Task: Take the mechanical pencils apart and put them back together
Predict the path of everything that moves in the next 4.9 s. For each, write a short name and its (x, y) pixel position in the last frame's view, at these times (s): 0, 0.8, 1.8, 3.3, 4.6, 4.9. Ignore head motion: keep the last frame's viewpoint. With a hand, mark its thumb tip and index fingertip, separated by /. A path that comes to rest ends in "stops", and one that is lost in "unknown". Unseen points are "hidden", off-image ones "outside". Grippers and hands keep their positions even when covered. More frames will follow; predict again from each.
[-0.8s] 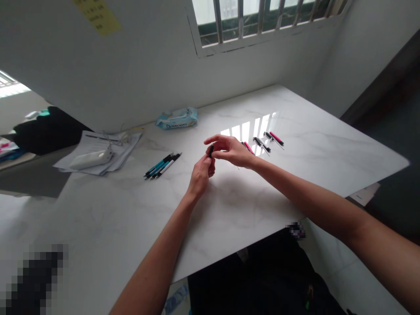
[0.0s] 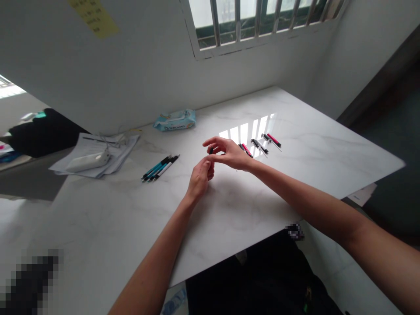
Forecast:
red pencil barrel: hidden (209, 163) (191, 166) (191, 170) (206, 165) (199, 163)
black pencil grip: (211, 151) (211, 143) (219, 140) (213, 163) hidden (212, 163)
thin pencil lead tube: hidden (210, 153) (177, 154) (187, 153) (206, 153) (211, 148)
left hand: (213, 158)/(211, 169) (212, 157)/(212, 169) (188, 160)/(188, 166) (194, 160)/(193, 165) (209, 163)/(210, 164) (209, 159)/(209, 159)
right hand: (209, 159)/(203, 147) (211, 148)/(209, 135) (215, 139)/(216, 135) (217, 170)/(207, 158) (204, 156)/(206, 158) (210, 145)/(212, 145)

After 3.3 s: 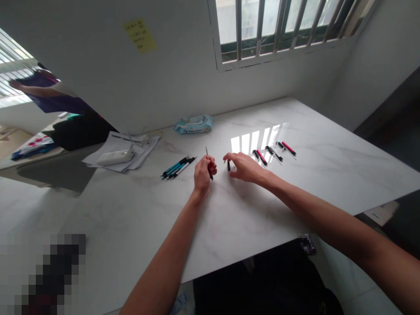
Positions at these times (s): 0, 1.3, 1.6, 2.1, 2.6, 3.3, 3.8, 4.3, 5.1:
red pencil barrel: (210, 170) (224, 166) (217, 164) (218, 167) (214, 167) (208, 166) (215, 167) (205, 165) (215, 167)
thin pencil lead tube: (207, 153) (227, 155) (233, 150) (237, 142) (235, 138) (235, 147) (236, 145) (230, 167) (235, 169)
left hand: (213, 160)/(212, 165) (227, 164)/(227, 166) (227, 160)/(226, 161) (229, 160)/(231, 161) (227, 159)/(230, 161) (223, 154)/(219, 156) (232, 159)/(230, 161) (221, 156)/(218, 157) (221, 166)/(223, 167)
right hand: (231, 172)/(223, 160) (225, 157)/(225, 159) (231, 147)/(231, 148) (236, 138)/(238, 139) (238, 137)/(238, 135) (232, 144)/(232, 146) (232, 146)/(229, 145) (225, 168)/(224, 167) (238, 162)/(234, 164)

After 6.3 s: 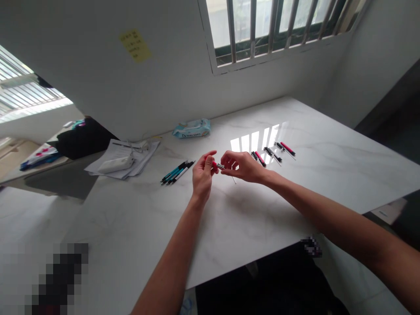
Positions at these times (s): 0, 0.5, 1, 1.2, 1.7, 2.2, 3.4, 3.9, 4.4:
red pencil barrel: (217, 166) (217, 159) (228, 156) (229, 156) (229, 157) (227, 148) (238, 164) hidden hidden
left hand: (214, 155)/(215, 152) (214, 156)/(210, 155) (226, 163)/(221, 162) (229, 164)/(224, 163) (228, 163)/(224, 163) (217, 175)/(215, 162) (219, 166)/(214, 163) (222, 169)/(220, 162) (223, 169)/(221, 161)
right hand: (222, 173)/(223, 168) (228, 166)/(227, 163) (232, 148)/(233, 139) (233, 147)/(233, 136) (231, 149)/(231, 139) (234, 146)/(235, 140) (240, 167)/(233, 169) (240, 172)/(234, 175) (239, 174)/(233, 176)

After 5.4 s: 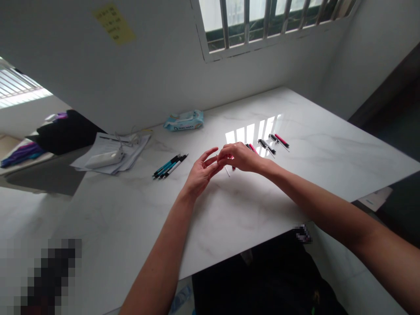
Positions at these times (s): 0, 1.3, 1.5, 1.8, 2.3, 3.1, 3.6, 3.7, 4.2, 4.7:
red pencil barrel: (230, 158) (228, 165) (228, 165) (228, 168) (223, 162) (224, 164) stops
gray and black pencil barrel: (174, 167) (174, 167) (174, 167) (174, 167) (174, 167) (178, 163) (183, 159) (189, 156) (210, 164) (208, 164)
black pencil grip: (183, 158) (183, 158) (183, 158) (183, 158) (183, 158) (183, 157) (190, 152) (196, 147) (215, 160) hidden
small metal pencil tip: hidden hidden hidden hidden hidden (186, 154) (194, 146) (200, 141) hidden hidden
left hand: (223, 162)/(218, 149) (221, 167)/(221, 164) (221, 167)/(221, 169) (209, 161)/(209, 162) (187, 160)/(188, 157) (179, 165)/(183, 158) (184, 162)/(186, 147) (191, 160)/(194, 144) (221, 161)/(220, 162) (214, 156)/(218, 167)
right hand: (220, 161)/(217, 163) (230, 160)/(227, 162) (226, 160)/(226, 162) (226, 164)/(226, 165) (228, 164)/(227, 166) (226, 163)/(222, 163) (219, 156)/(222, 158) (216, 153)/(225, 158) (212, 153)/(231, 161) (213, 154)/(221, 156)

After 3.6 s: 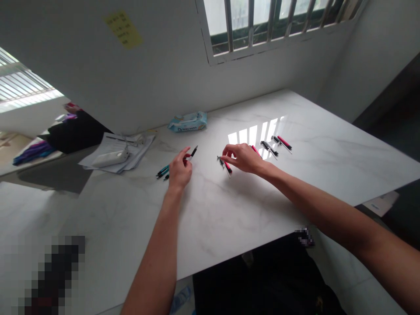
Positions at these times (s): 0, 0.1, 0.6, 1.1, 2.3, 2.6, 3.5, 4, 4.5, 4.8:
gray and black pencil barrel: (187, 159) (193, 156) (213, 164) (212, 164) (183, 169) (184, 169) (207, 157) (230, 161) (227, 161) (225, 159)
black pencil grip: (194, 152) (200, 148) (218, 161) hidden (187, 154) (189, 153) (217, 143) (232, 152) stops
small metal pencil tip: (197, 146) (204, 142) hidden hidden (224, 149) (227, 150) (284, 163) (287, 161) stops
left hand: (187, 162)/(190, 148) (194, 160)/(197, 144) (224, 162)/(222, 163) (217, 156)/(220, 168) (192, 151)/(193, 158) (193, 154)/(195, 156) (220, 152)/(225, 149) (228, 160)/(232, 157) (233, 158)/(235, 168) (231, 157)/(234, 166)
right hand: (222, 157)/(225, 159) (219, 154)/(228, 158) (215, 153)/(234, 162) (216, 155)/(224, 157) (224, 153)/(226, 151) (233, 154)/(230, 153) (287, 162)/(283, 160) (220, 158)/(246, 161) (226, 155)/(236, 157) (226, 154)/(226, 155)

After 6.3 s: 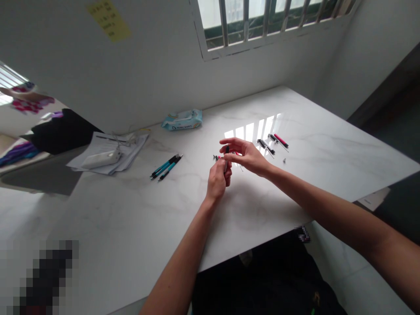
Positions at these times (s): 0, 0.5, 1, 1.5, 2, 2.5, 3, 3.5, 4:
gray and black pencil barrel: (225, 166) (224, 166) (225, 166) (228, 166) (231, 170) (226, 169) (229, 171) (234, 172) (239, 168)
black pencil grip: (227, 150) (226, 151) (226, 150) (229, 143) (249, 120) (289, 156) (290, 160) (291, 165) hidden
thin pencil lead tube: hidden hidden hidden (229, 153) (231, 156) (225, 155) (228, 157) (235, 159) (267, 139)
left hand: (226, 156)/(229, 168) (225, 156)/(228, 168) (226, 155)/(229, 168) (229, 154)/(232, 171) (229, 155)/(235, 173) (222, 153)/(228, 176) (226, 154)/(230, 176) (234, 157)/(235, 176) (250, 165)/(244, 177)
right hand: (223, 158)/(220, 145) (223, 158)/(221, 144) (223, 158)/(220, 144) (229, 148)/(226, 132) (248, 124)/(249, 110) (289, 159)/(285, 151) (282, 158)/(280, 154) (235, 169)/(233, 166) (264, 140)/(264, 141)

